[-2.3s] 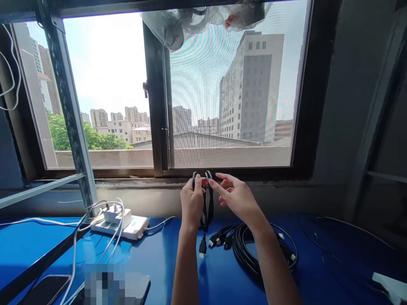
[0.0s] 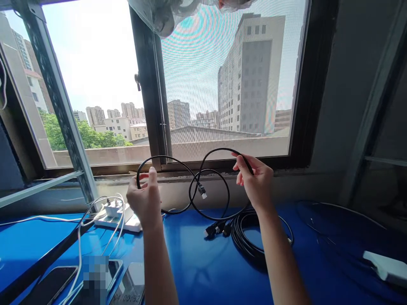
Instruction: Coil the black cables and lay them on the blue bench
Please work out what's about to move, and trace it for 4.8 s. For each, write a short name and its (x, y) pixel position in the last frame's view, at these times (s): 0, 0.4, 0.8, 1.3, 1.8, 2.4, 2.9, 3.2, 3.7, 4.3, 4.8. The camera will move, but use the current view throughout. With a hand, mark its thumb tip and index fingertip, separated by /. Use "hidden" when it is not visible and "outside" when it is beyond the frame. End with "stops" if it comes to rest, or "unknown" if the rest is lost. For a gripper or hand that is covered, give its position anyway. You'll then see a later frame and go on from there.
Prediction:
black HDMI cable: (196, 182) (198, 190) (190, 194) (182, 207) (181, 215) (203, 201) (207, 202) (201, 196) (208, 199) (212, 202) (211, 182)
left hand: (152, 166)/(150, 178) (167, 166)/(169, 174) (150, 159)/(162, 165) (161, 164)/(169, 166) (149, 162)/(156, 163) (171, 165)/(158, 159) (139, 162)/(155, 155) (124, 168)/(137, 159) (111, 171)/(128, 155) (156, 174)/(170, 163) (197, 168)/(209, 180)
right hand: (236, 155)/(228, 155) (225, 164)/(221, 166) (221, 177)/(215, 182) (206, 194)/(203, 198) unknown

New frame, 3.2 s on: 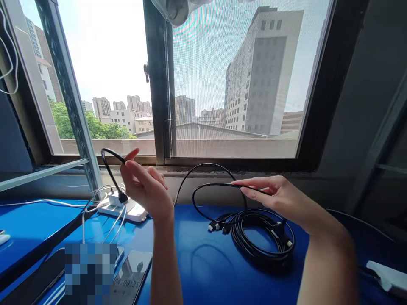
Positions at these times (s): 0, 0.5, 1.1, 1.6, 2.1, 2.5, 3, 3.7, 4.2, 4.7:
black HDMI cable: (207, 191) (214, 194) (216, 198) (217, 178) (212, 185) (221, 188) (224, 165) (209, 182) (236, 177) (231, 177)
left hand: (131, 157)/(144, 149) (119, 158)/(136, 144) (162, 166)/(176, 156) (204, 162)/(215, 176) (206, 165)/(209, 188) (199, 162)/(204, 175) (199, 165)/(203, 171) (187, 164)/(187, 180) (211, 178)/(217, 195) (207, 172)/(216, 195)
right hand: (238, 189)/(229, 185) (241, 172)/(238, 172) (222, 162)/(225, 158) (208, 173)/(221, 151) (199, 180)/(203, 159) (212, 171)/(211, 159) (230, 156)/(229, 144) (212, 167)/(210, 157) (241, 152)/(241, 144) (228, 161)/(229, 144)

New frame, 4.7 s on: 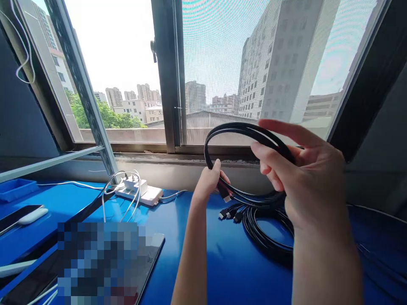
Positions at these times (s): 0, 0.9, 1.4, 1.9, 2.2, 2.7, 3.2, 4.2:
black HDMI cable: (249, 164) (233, 149) (227, 143) (226, 174) (211, 176) (208, 176) (210, 183) (209, 179)
left hand: (220, 159)/(230, 183) (248, 168)/(259, 190) (206, 154)/(216, 158) (200, 168)/(205, 172) (199, 167)/(194, 179) (186, 163)/(190, 182) (193, 168)/(197, 179) (189, 160)/(195, 173)

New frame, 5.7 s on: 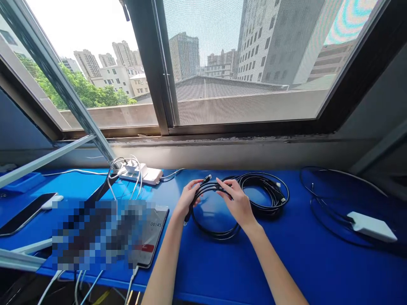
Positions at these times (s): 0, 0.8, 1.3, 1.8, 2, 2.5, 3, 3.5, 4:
black HDMI cable: (215, 210) (220, 214) (217, 216) (213, 216) (214, 215) (208, 199) (207, 186) (207, 183) (193, 185)
left hand: (202, 180)/(204, 181) (213, 190)/(209, 195) (214, 192)/(209, 201) (214, 187)/(208, 200) (213, 185)/(207, 199) (190, 171)/(190, 190) (195, 175)/(192, 187) (192, 184)/(192, 194) (188, 184)/(186, 185)
right hand: (218, 190)/(214, 179) (219, 189)/(217, 186) (217, 192)/(216, 190) (218, 186)/(213, 189) (217, 187)/(213, 189) (214, 191)/(214, 187) (216, 188)/(214, 185) (218, 186)/(216, 183) (210, 196)/(210, 187)

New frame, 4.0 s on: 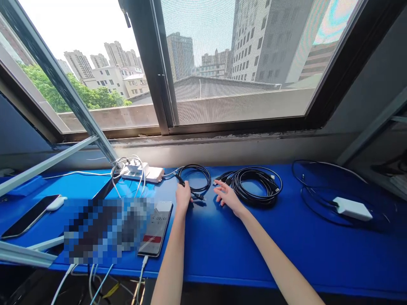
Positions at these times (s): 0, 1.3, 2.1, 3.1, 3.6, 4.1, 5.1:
left hand: (190, 180)/(188, 181) (197, 199)/(205, 191) (208, 191)/(211, 185) (226, 189)/(227, 191) (222, 183)/(225, 185) (230, 195)/(228, 197) (232, 197)/(229, 204)
right hand: (211, 189)/(211, 181) (240, 171)/(247, 190) (234, 175)/(245, 191) (239, 173)/(242, 180) (234, 180)/(233, 180) (250, 178)/(246, 175) (264, 181)/(270, 175)

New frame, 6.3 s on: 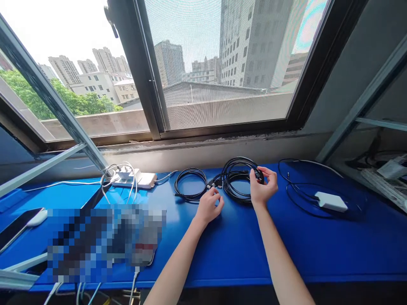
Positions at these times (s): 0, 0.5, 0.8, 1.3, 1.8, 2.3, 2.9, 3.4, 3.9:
black HDMI cable: (242, 176) (213, 181) (202, 186) (205, 197) (219, 197) (232, 213) (221, 209) (230, 207) (235, 200)
left hand: (221, 197)/(220, 205) (216, 189)/(221, 189) (187, 175)/(202, 186) (194, 175)/(206, 187) (212, 179)/(219, 196) (241, 223)/(238, 238) (227, 200)/(213, 215) (244, 226)/(219, 226) (239, 210)/(237, 219)
right hand: (253, 169)/(255, 169) (224, 179)/(221, 181) (208, 190)/(206, 190) (219, 192)/(210, 202) (230, 172)/(223, 175) (224, 175)/(215, 176) (218, 179)/(216, 185) (223, 176)/(224, 190) (233, 171)/(234, 182)

